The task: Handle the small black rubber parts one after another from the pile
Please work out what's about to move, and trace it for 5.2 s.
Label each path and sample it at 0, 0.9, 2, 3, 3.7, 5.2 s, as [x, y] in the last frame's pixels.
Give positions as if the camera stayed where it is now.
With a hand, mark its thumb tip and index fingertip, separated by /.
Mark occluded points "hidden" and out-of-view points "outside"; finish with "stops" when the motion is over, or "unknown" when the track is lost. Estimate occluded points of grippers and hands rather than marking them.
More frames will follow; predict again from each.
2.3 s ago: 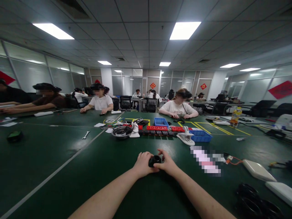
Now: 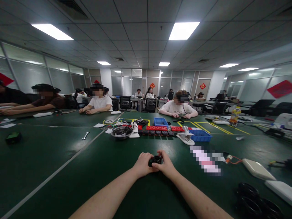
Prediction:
right hand: [154, 164]/[157, 152] [155, 165]/[154, 156] [159, 155]/[159, 151] [153, 163]/[157, 159] [159, 166]/[153, 157] [153, 163]/[158, 157]

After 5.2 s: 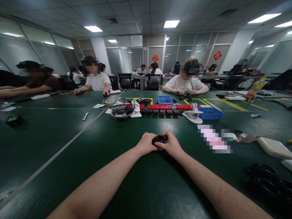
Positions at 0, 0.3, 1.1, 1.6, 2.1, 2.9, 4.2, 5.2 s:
right hand: [156, 143]/[162, 137] [157, 144]/[160, 137] [165, 140]/[160, 130] [162, 143]/[165, 134] [158, 146]/[163, 139] [161, 148]/[160, 140] [161, 147]/[165, 138] [161, 147]/[161, 140]

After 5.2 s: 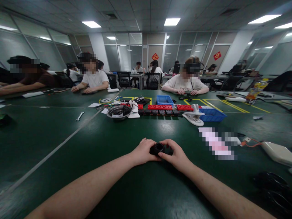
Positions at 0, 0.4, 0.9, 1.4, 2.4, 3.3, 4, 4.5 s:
left hand: [161, 161]/[158, 149] [157, 167]/[159, 152] [162, 165]/[158, 147] [162, 163]/[158, 147] [158, 161]/[158, 149] [162, 161]/[160, 145] [161, 158]/[157, 148] [158, 162]/[158, 150]
right hand: [160, 154]/[160, 145] [162, 158]/[155, 146] [169, 148]/[164, 138] [158, 157]/[162, 142] [162, 155]/[157, 144] [167, 149]/[164, 139] [156, 153]/[163, 143] [160, 156]/[157, 145]

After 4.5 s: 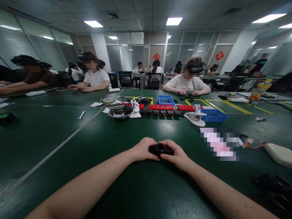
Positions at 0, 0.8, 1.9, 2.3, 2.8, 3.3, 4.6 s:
right hand: [161, 156]/[159, 144] [171, 149]/[168, 134] [161, 152]/[162, 144] [164, 160]/[157, 149] [169, 150]/[163, 137] [165, 150]/[165, 138] [166, 156]/[161, 139]

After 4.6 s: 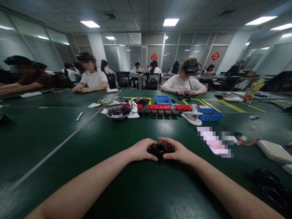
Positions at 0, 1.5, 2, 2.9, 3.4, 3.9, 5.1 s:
left hand: [157, 161]/[159, 145] [162, 156]/[159, 146] [160, 154]/[158, 145] [161, 155]/[162, 142] [162, 155]/[161, 145] [161, 154]/[157, 146] [160, 155]/[162, 144]
right hand: [164, 155]/[159, 139] [160, 159]/[163, 151] [157, 158]/[160, 146] [161, 158]/[157, 149] [160, 158]/[159, 150] [158, 156]/[164, 151] [161, 158]/[157, 149]

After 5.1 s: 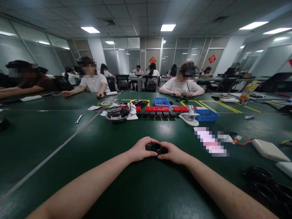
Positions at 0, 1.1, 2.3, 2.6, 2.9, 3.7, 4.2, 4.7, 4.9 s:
right hand: [158, 158]/[154, 149] [156, 158]/[156, 144] [158, 161]/[156, 151] [156, 157]/[161, 151] [156, 154]/[160, 150] [159, 159]/[153, 149] [157, 160]/[155, 149] [156, 158]/[159, 151] [156, 157]/[160, 152]

